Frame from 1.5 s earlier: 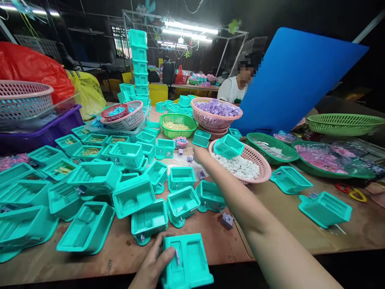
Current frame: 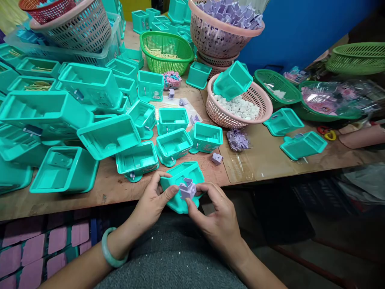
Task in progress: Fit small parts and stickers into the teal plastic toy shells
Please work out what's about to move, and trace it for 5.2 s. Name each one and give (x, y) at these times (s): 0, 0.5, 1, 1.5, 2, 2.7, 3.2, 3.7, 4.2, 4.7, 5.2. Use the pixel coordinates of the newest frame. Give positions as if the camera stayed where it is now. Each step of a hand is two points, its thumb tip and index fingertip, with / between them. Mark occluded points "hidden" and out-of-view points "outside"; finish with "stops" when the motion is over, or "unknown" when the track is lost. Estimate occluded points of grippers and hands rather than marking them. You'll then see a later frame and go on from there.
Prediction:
small purple plastic part: (188, 189) (187, 192) (188, 200) (191, 201) (190, 206) (192, 202) (176, 200) (177, 203) (177, 207) (181, 204) (180, 205)
left hand: (180, 183)/(171, 180) (179, 187)/(168, 189) (179, 197)/(168, 194) (184, 202)/(171, 197) (183, 206)/(171, 198) (188, 202)/(174, 193) (184, 209)/(175, 174) (179, 213)/(175, 174) (178, 220)/(171, 182) (181, 213)/(172, 184) (181, 213)/(174, 180)
right hand: (189, 196)/(192, 192) (189, 198)/(193, 197) (193, 203)/(197, 202) (196, 206)/(200, 204) (194, 212)/(197, 205) (194, 209)/(198, 199) (184, 208)/(194, 189) (185, 200)/(185, 182) (186, 206)/(179, 207) (188, 205)/(181, 204) (188, 200)/(183, 194)

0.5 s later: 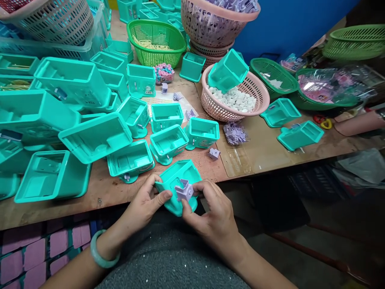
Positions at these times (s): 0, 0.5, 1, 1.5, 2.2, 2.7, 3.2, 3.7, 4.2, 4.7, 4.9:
small purple plastic part: (184, 190) (187, 197) (191, 199) (190, 203) (191, 198) (175, 198) (175, 200) (174, 203) (178, 200) stops
left hand: (174, 188)/(164, 190) (175, 197)/(164, 195) (181, 203)/(168, 198) (179, 207)/(167, 199) (184, 202)/(170, 193) (181, 208)/(170, 174) (177, 213)/(170, 174) (176, 220)/(167, 182) (179, 212)/(168, 184) (178, 212)/(169, 180) (178, 212)/(171, 181)
right hand: (185, 198)/(190, 196) (190, 203)/(193, 202) (193, 205)/(197, 203) (191, 211)/(193, 205) (192, 209)/(194, 199) (181, 208)/(190, 188) (182, 199)/(182, 182) (183, 205)/(176, 207) (186, 204)/(179, 204) (185, 199)/(180, 193) (188, 201)/(181, 202)

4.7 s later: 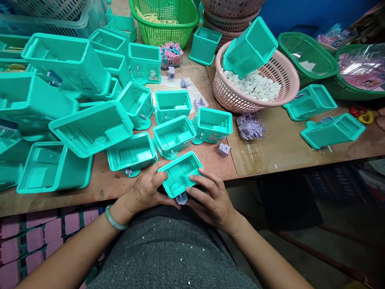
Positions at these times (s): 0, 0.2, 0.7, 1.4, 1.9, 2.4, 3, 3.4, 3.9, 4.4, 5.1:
small purple plastic part: (182, 198) (181, 198) (183, 197) (182, 197) (181, 198) (182, 198) (181, 198) (180, 195) (181, 190) (177, 185) (180, 200)
left hand: (181, 210)/(173, 177) (180, 211)/(174, 179) (181, 205)/(174, 176) (180, 202)/(171, 179) (179, 200)/(170, 181) (180, 201)/(171, 181) (179, 197)/(170, 180) (178, 196)/(171, 179) (175, 192)/(165, 176) (176, 190)/(163, 172) (178, 205)/(166, 166)
right hand: (189, 198)/(184, 192) (192, 200)/(184, 201) (193, 197)/(192, 189) (188, 196)/(186, 178) (186, 198)/(183, 183) (185, 198)/(179, 186) (186, 196)/(192, 180) (186, 197)/(182, 191) (187, 194)/(208, 171) (181, 188)/(186, 173) (184, 199)/(183, 189)

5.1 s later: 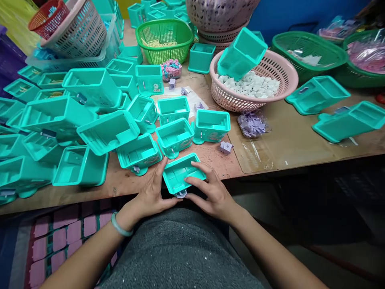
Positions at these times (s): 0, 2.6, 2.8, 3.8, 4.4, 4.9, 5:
teal plastic toy shell: (183, 174) (159, 124) (169, 143) (213, 172) (202, 164) (182, 172) (180, 171)
small purple plastic part: (182, 193) (148, 131) (152, 148) (202, 168) (193, 163) (173, 170) (171, 169)
pack of pink and blue buttons: (171, 69) (169, 53) (195, 48) (249, 135) (252, 139) stops
left hand: (181, 200)/(166, 161) (126, 116)/(138, 111) (137, 123)/(151, 117) (197, 155)/(199, 148) (190, 154)/(191, 146) (168, 162)/(169, 152) (168, 160)/(169, 152)
right hand: (186, 194)/(184, 183) (164, 63)/(170, 42) (191, 65)/(194, 31) (234, 141)/(261, 122) (261, 130)/(259, 130) (204, 161)/(199, 162) (211, 157)/(203, 153)

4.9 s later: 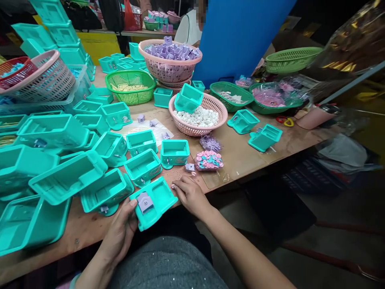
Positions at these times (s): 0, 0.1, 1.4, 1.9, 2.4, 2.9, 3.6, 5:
teal plastic toy shell: (153, 202) (151, 201) (153, 204) (156, 202) (157, 204) (161, 203) (153, 207) (145, 213)
small purple plastic part: (145, 202) (142, 201) (150, 202) (165, 206) (169, 210) (175, 211) (161, 208) (151, 217)
small pink round button: (194, 173) (193, 174) (189, 179) (168, 208) (171, 213) (176, 217) (160, 212) (153, 217)
left hand: (138, 196)/(141, 184) (137, 194)/(141, 183) (138, 198)/(143, 190) (157, 204)/(145, 189) (162, 209)/(148, 190) (168, 213)/(152, 188) (149, 207)/(143, 191) (137, 213)/(135, 191)
right hand: (175, 186)/(170, 188) (179, 182)/(172, 179) (190, 180)/(188, 184) (173, 207)/(170, 214) (175, 214)/(171, 221) (180, 218)/(173, 224) (167, 214)/(166, 212) (161, 227)/(155, 219)

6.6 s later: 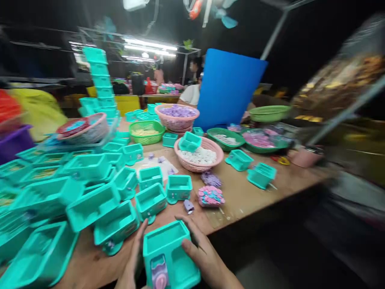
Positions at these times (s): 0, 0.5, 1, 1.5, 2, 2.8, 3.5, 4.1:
teal plastic toy shell: (170, 257) (249, 184) (231, 173) stops
teal plastic toy shell: (179, 188) (179, 188) (179, 188) (179, 188) (179, 184) (159, 243) stops
small purple plastic part: (159, 273) (237, 179) (222, 173) stops
small purple plastic part: (189, 206) (189, 206) (189, 206) (190, 206) (188, 208) (188, 208) (178, 224) (163, 237)
small pink round button: (161, 281) (236, 180) (221, 174) stops
right hand: (186, 239)/(178, 214) (258, 186)/(270, 181) (239, 183)/(248, 178) (190, 212)/(191, 205) (183, 186)/(181, 186) (182, 244)/(172, 240) (178, 226)/(179, 222) (162, 243)/(166, 238)

